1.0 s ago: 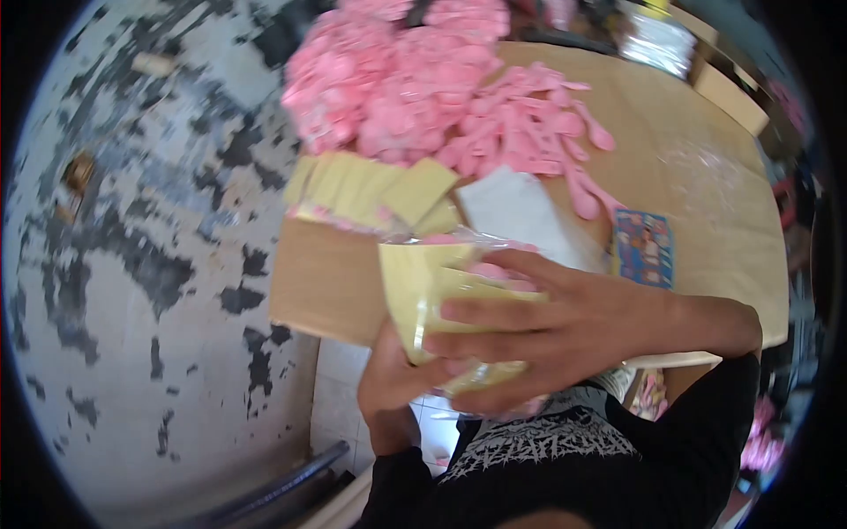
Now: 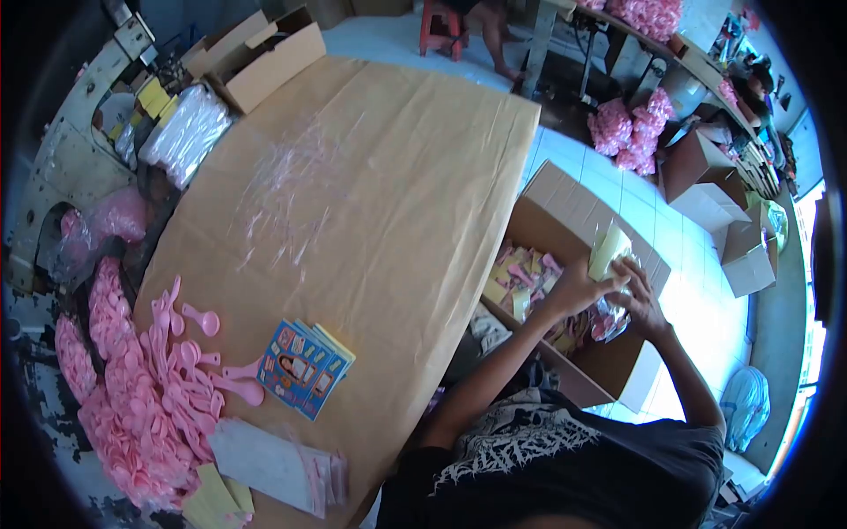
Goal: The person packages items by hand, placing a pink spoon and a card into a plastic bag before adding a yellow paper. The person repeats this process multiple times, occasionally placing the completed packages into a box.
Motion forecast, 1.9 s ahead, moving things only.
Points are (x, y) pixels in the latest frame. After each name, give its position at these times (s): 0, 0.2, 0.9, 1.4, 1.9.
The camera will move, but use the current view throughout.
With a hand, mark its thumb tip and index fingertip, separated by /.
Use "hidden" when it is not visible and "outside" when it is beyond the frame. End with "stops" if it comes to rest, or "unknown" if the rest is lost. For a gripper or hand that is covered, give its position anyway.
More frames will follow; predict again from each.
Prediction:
bundle of yellow spoon packets: (610, 271) (623, 268) (522, 337) hidden hidden
left hand: (624, 282)/(615, 259) (633, 273)/(626, 252) (451, 426)/(450, 409) outside (193, 527)/(196, 519)
right hand: (616, 306)/(609, 297) (622, 304)/(617, 293) (522, 270)/(517, 268) (227, 494)/(201, 509) (237, 501)/outside

